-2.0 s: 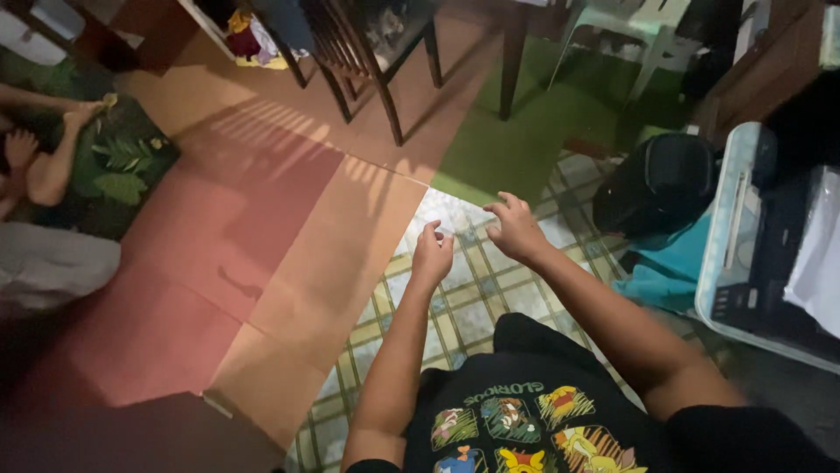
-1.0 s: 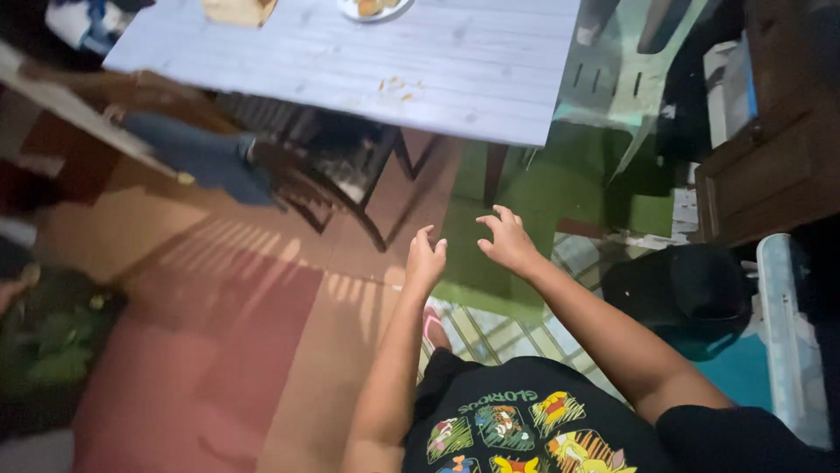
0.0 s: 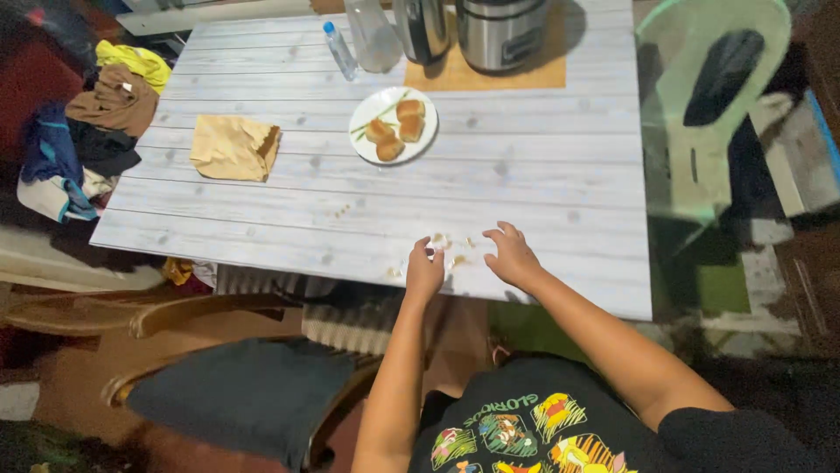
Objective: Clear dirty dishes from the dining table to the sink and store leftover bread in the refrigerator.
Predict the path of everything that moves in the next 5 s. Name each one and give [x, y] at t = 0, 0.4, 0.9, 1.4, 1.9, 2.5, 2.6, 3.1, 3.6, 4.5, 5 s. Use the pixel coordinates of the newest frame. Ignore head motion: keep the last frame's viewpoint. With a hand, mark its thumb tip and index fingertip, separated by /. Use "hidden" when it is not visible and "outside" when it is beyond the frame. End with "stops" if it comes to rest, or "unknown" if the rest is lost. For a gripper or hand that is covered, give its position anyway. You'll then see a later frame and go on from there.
brown paper bag: [235, 147] [235, 147] [235, 147] [242, 151] [260, 151] [323, 148] [326, 155] [322, 180] [332, 183] [401, 172] [406, 169]
white plate with green leaf pattern: [394, 125] [394, 125] [394, 125] [394, 125] [394, 125] [394, 125] [394, 125] [398, 129] [405, 138] [494, 186] [480, 162]
bread roll: [388, 150] [388, 150] [388, 150] [388, 150] [388, 150] [388, 150] [388, 150] [388, 150] [388, 150] [388, 150] [499, 209]
left hand: [441, 251]/[426, 238] [398, 218]/[384, 211] [323, 176]/[307, 168] [287, 158]/[271, 148] [264, 147]/[258, 145] [287, 159]/[283, 143] [281, 159]/[277, 143] [288, 180]/[278, 158] [302, 184]/[290, 159] [379, 180]/[380, 146] [391, 177]/[393, 143]
right hand: [487, 258]/[485, 233] [452, 208]/[451, 180] [404, 170]/[407, 149] [381, 167]/[381, 148] [339, 157]/[341, 143] [342, 143]/[347, 110] [353, 147]/[352, 116] [422, 148]/[438, 135] [432, 166]/[436, 162] [534, 216]/[541, 212] [483, 212]/[516, 205]

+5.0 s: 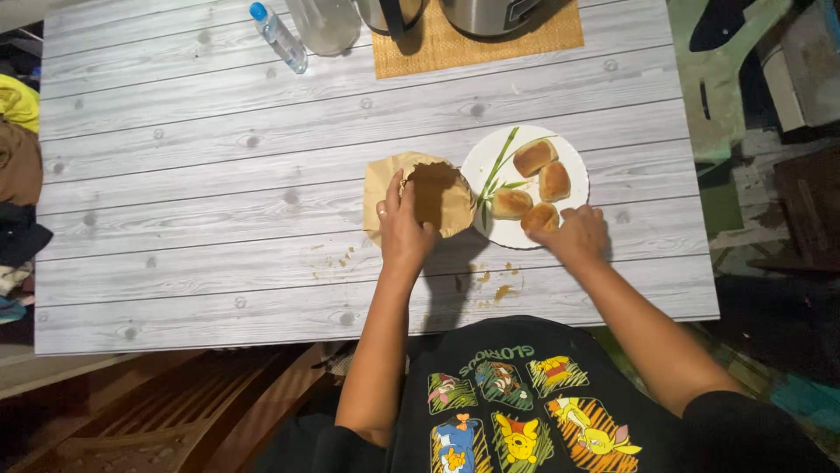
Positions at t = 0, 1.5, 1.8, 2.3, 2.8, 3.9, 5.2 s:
bread roll: [511, 204] [508, 201] [468, 203] hidden hidden hidden hidden
bread roll: [554, 181] [554, 181] [554, 181] [548, 185] [514, 185] hidden hidden
left hand: [419, 229]/[411, 183] [413, 233]/[406, 178] [427, 233]/[417, 175] [427, 232]/[414, 168] [426, 232]/[418, 165] [423, 231]/[417, 167] [421, 229]/[406, 177]
right hand: [527, 234]/[562, 216] [511, 219]/[521, 196] [478, 232]/[489, 191] [529, 169]/[563, 158] [511, 211]/[522, 178] [442, 197]/[454, 167] [542, 168]/[538, 153]

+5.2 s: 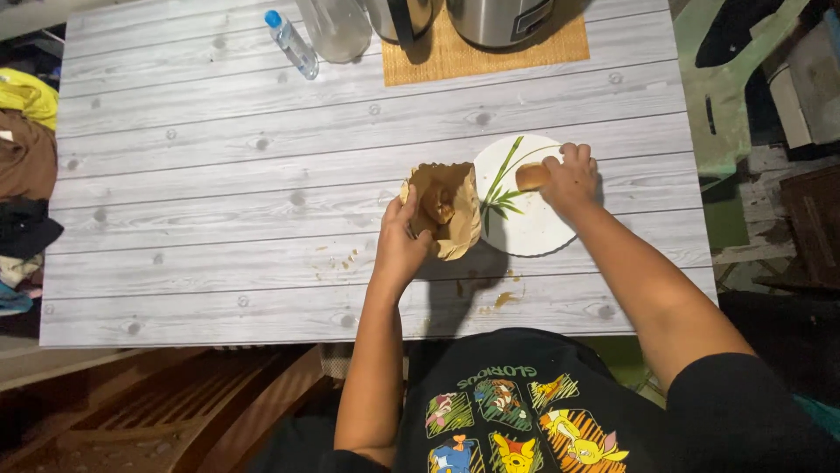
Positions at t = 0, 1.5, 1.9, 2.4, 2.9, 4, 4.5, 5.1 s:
brown paper bag: [441, 210] [405, 234] [441, 241] [440, 227] [430, 229] [458, 241] [445, 237] [466, 242]
left hand: [426, 236]/[413, 185] [351, 245]/[343, 212] [430, 305]/[362, 245] [448, 263]/[393, 210] [421, 226]/[415, 214] [456, 260]/[431, 232] [445, 238]/[431, 230] [463, 225]/[454, 221]
right hand: [547, 180]/[544, 164] [430, 203]/[435, 203] [473, 211]/[455, 198] [453, 234]/[450, 227] [438, 221]/[436, 200] [426, 205]/[426, 217] [422, 208]/[428, 211] [452, 192]/[457, 206]

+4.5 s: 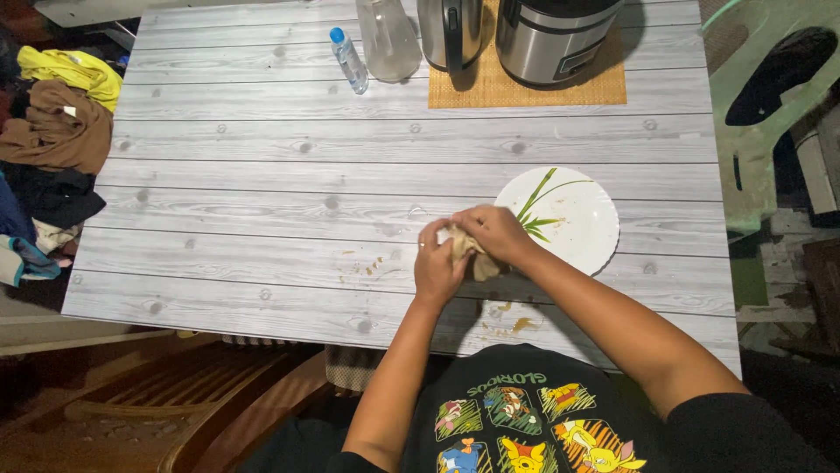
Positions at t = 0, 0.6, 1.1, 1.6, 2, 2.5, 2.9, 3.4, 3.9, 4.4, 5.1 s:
brown paper bag: [472, 251] [493, 259] [488, 257] [477, 250] [534, 281] [736, 466] outside outside outside outside outside
white plate with green leaf pattern: [555, 223] [555, 223] [540, 227] [536, 231] [584, 283] [715, 453] outside outside outside outside outside
left hand: [472, 251]/[460, 243] [491, 241]/[483, 237] [481, 236]/[461, 251] [467, 218]/[455, 235] [539, 236]/[518, 253] [787, 425]/[744, 423] outside outside outside outside outside
right hand: [455, 221]/[458, 225] [484, 208]/[487, 223] [585, 238]/[604, 232] [575, 257]/[585, 253] [622, 328]/[632, 327] outside outside outside outside outside outside

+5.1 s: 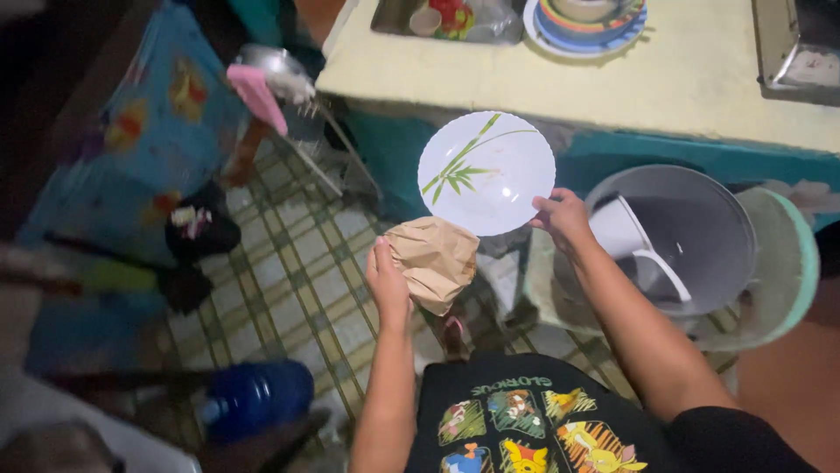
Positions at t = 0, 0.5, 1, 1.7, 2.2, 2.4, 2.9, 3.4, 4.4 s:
brown paper bag: [432, 263] [397, 171] [410, 143] [474, 150] [620, 228] [706, 281] outside outside outside
white plate with green leaf pattern: [487, 172] [474, 83] [483, 69] [482, 58] stops
left hand: [378, 241]/[394, 239] [356, 143]/[371, 147] [374, 111]/[388, 123] [452, 108]/[454, 129] [612, 174]/[606, 190] [713, 226]/[710, 215] outside outside outside
right hand: [536, 199]/[542, 192] [500, 120]/[507, 118] [503, 110]/[505, 111] [533, 137]/[527, 145] [633, 244]/[643, 205] [711, 302]/[722, 265] [837, 357]/outside outside outside

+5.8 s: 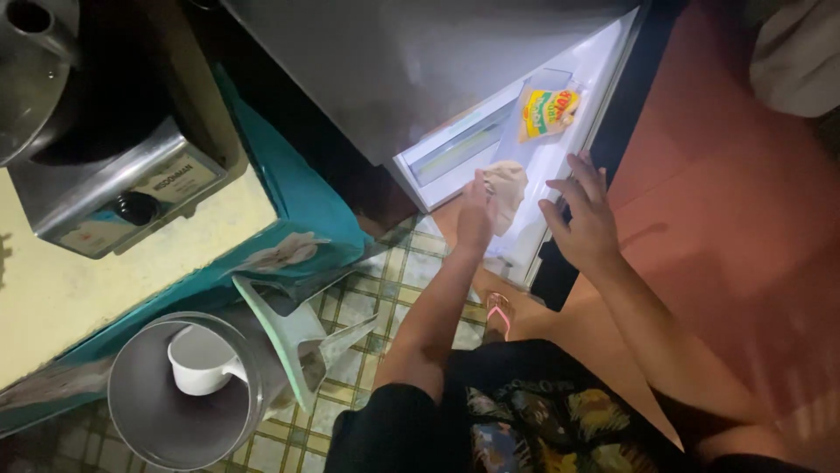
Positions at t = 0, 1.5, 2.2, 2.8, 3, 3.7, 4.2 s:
gray lower refrigerator door: [558, 164] [524, 123] [479, 179] hidden hidden hidden hidden
left hand: [494, 198]/[477, 168] [396, 155]/[382, 154] [345, 323]/[343, 315] outside outside outside outside
right hand: [540, 205]/[549, 184] [435, 159]/[450, 114] [372, 260]/[371, 227] outside outside outside outside

